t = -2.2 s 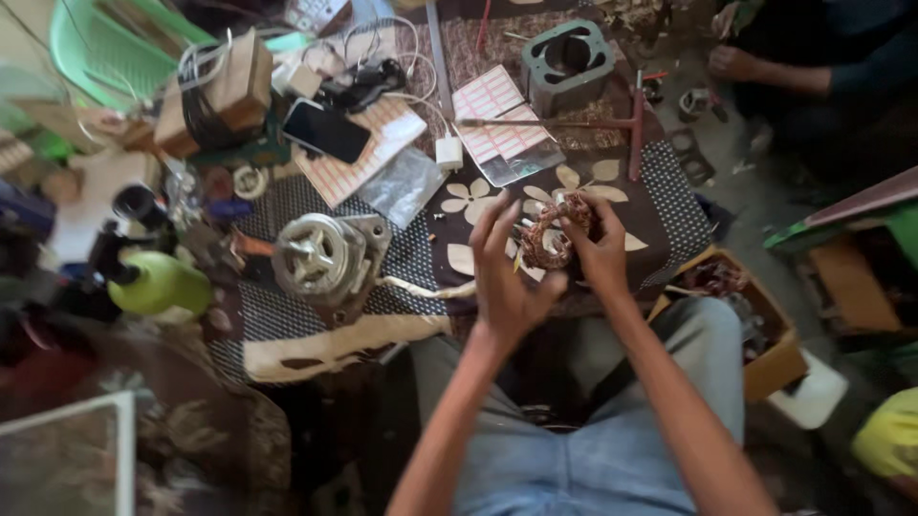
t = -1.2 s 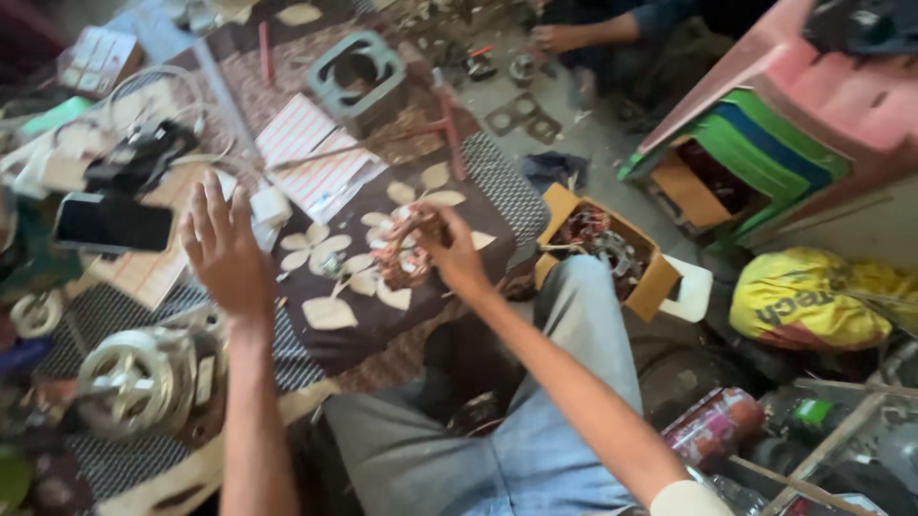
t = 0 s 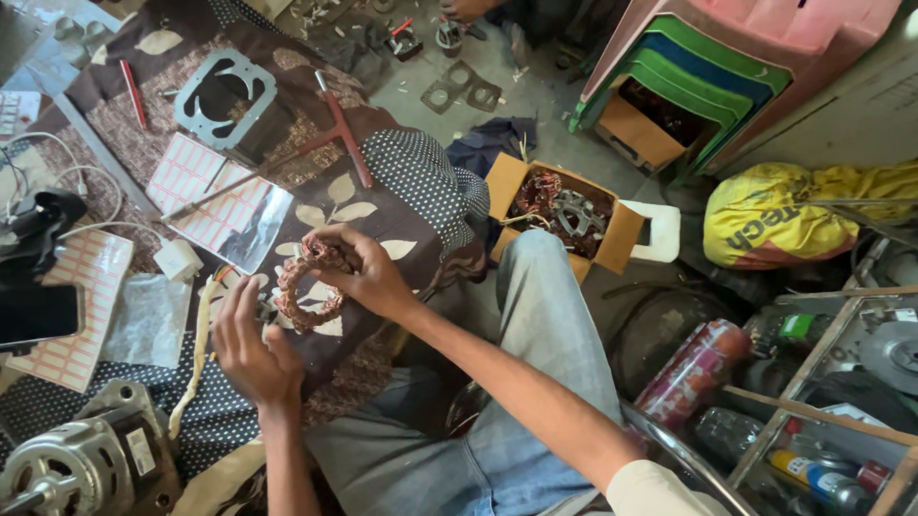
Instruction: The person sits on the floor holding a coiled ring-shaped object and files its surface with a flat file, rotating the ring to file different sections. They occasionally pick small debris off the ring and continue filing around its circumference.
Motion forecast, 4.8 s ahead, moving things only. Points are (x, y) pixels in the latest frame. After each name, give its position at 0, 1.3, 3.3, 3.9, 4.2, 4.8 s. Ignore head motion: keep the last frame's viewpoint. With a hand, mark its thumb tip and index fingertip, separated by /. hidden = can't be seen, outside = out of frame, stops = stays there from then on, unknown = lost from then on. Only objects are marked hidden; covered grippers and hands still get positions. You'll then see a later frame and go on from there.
copper wire coil ring (motor stator): (313, 282) (301, 287) (349, 344) (334, 343) (327, 307) (321, 265)
left hand: (270, 322)/(252, 280) (139, 366)/(124, 343) unknown
right hand: (316, 275)/(311, 240) (298, 280)/(294, 246) (348, 342)/(355, 325) (341, 331)/(340, 287) (331, 293)/(325, 251) (446, 161)/(431, 120)

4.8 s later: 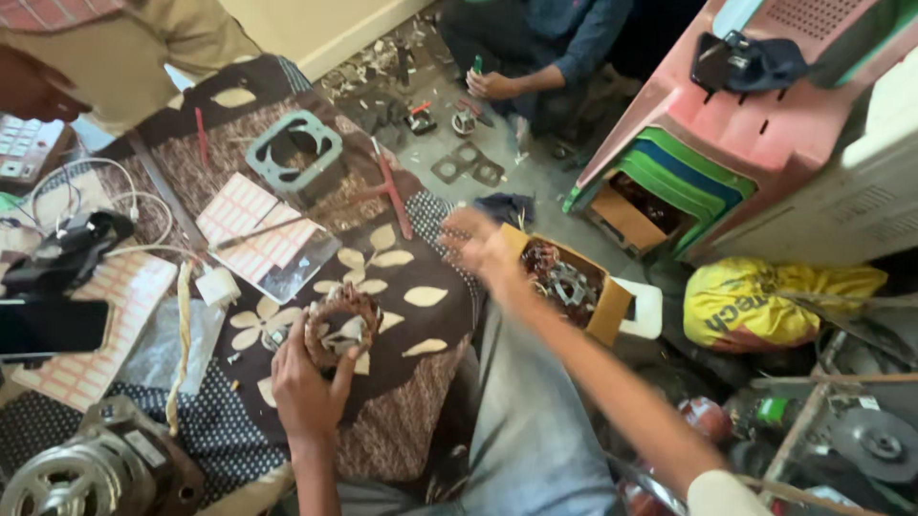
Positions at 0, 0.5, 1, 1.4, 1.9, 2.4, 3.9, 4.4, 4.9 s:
right hand: (469, 246)/(457, 209) (537, 250)/(516, 241) (509, 271)/(510, 261) (492, 281)/(493, 268) (499, 278)/(496, 264) (503, 274)/(497, 263) (657, 219)/(637, 213) (588, 241)/(618, 213) (531, 269)/(536, 248)

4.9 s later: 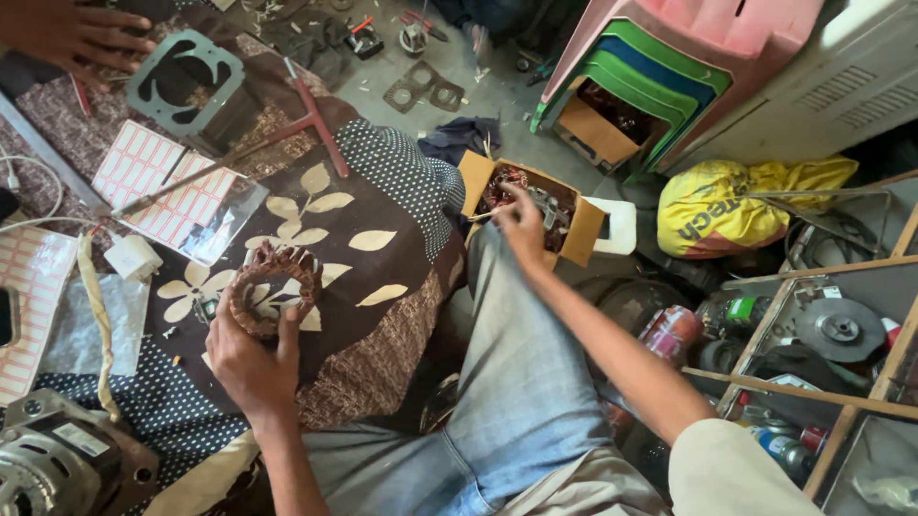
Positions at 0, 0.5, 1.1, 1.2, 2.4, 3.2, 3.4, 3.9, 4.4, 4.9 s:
copper wire coil ring (motor stator): (274, 291) (275, 295) (285, 294) (288, 295) (282, 319) (274, 280) (276, 278) (283, 283) (286, 287) (282, 280)
long flat metal file: hidden hidden hidden hidden (540, 32) (271, 157) (278, 190) (246, 240) (239, 270) (236, 276)
left hand: (296, 304)/(231, 282) (286, 310)/(230, 289) (303, 325)/(242, 295) (308, 326)/(246, 299) (297, 337)/(232, 317) (282, 281)/(226, 278) (322, 284)/(220, 276) (331, 293)/(226, 275) (330, 303)/(242, 279) (311, 302)/(239, 286)
right hand: (494, 198)/(498, 174) (468, 228)/(470, 202) (469, 223)/(471, 201) (468, 223)/(471, 202) (530, 31)/(518, 48) (389, 236)/(394, 253) (385, 259)/(384, 270) (368, 290)/(369, 293) (366, 290)/(364, 285) (361, 285)/(361, 279)

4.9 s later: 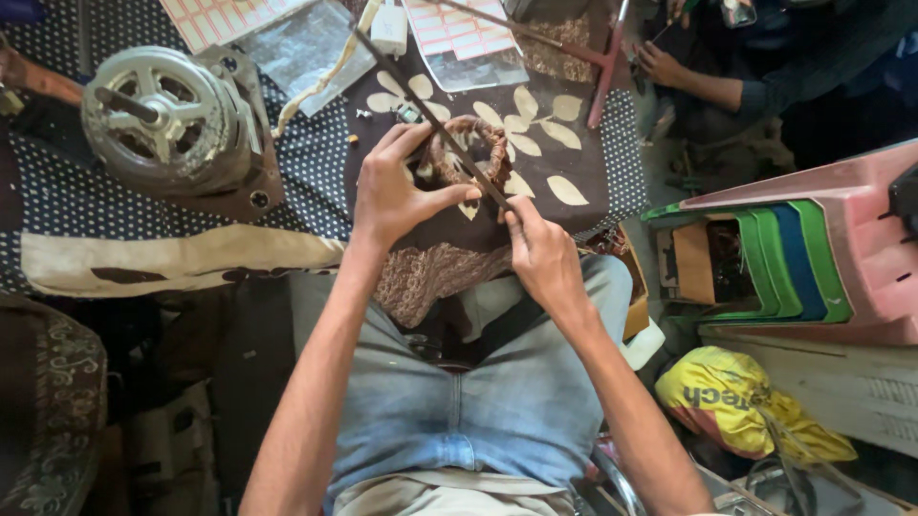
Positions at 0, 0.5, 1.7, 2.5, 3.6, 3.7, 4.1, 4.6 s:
copper wire coil ring (motor stator): (469, 155) (471, 159) (476, 160) (495, 174) (489, 173) (495, 180) (490, 171) (487, 172)
long flat metal file: (430, 118) (425, 121) (453, 126) (483, 139) (480, 150) (484, 152) (488, 153) (487, 164)
left hand: (474, 191)/(432, 128) (472, 201)/(439, 126) (478, 205)/(442, 129) (485, 215)/(462, 142) (484, 214)/(456, 145) (484, 217)/(459, 148) (481, 211)/(455, 143) (480, 211)/(453, 142)
right hand: (509, 214)/(510, 210) (506, 218)/(508, 215) (504, 207)/(507, 214) (511, 230)/(515, 237) (503, 222)/(507, 235) (503, 224)/(506, 236) (504, 216)/(501, 234) (506, 236)/(507, 249)

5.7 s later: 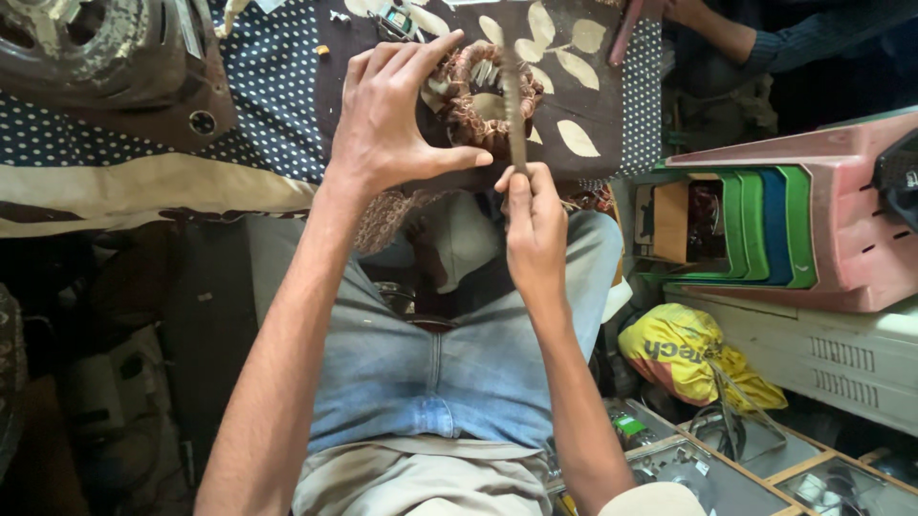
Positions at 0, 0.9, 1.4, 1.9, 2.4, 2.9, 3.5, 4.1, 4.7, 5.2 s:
long flat metal file: (512, 86) (488, 81) (485, 78) (481, 78) (486, 77) (481, 37) (480, 20) (484, 54) (505, 111) (471, 55)
left hand: (482, 154)/(452, 38) (492, 161)/(452, 49) (490, 161)/(450, 53) (461, 112)/(450, 57) (443, 41)/(440, 46) (448, 40)/(448, 42) (430, 6)/(491, 44) (429, 15)/(486, 50) stops
right hand: (518, 177)/(504, 186) (498, 180)/(492, 181) (498, 176)/(492, 177) (492, 177)/(489, 181) (487, 173)/(479, 179) (487, 171)/(480, 176) (481, 169)/(473, 176) (490, 166)/(486, 174) (506, 196)/(498, 200) (486, 151)/(488, 170)

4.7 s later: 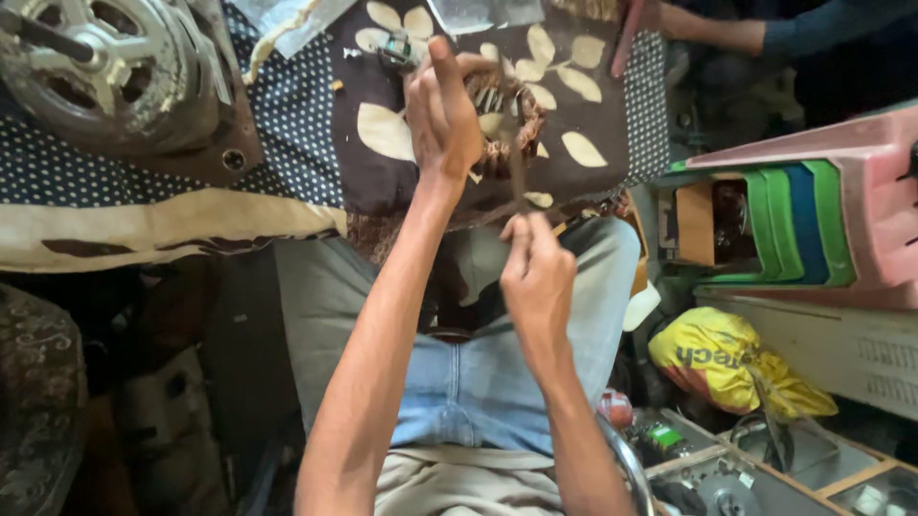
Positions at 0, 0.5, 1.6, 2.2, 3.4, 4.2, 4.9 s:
copper wire coil ring (motor stator): (501, 125) (499, 116) (504, 131) (494, 124) (493, 120) (495, 117) (484, 114)
long flat metal file: (514, 129) (478, 79) (495, 99) (539, 97) (491, 98) (494, 135) (517, 47)
left hand: (433, 48)/(492, 70) (431, 50)/(489, 70) (441, 60)/(484, 78) (432, 53)/(486, 76) (435, 45)/(475, 71) (431, 50)/(464, 70) (427, 43)/(475, 67)
right hand: (519, 211)/(512, 215) (498, 168)/(501, 186) (503, 189)/(505, 201) (537, 196)/(526, 213) (513, 205)/(506, 222) (509, 229)/(504, 244) (515, 167)/(508, 179)

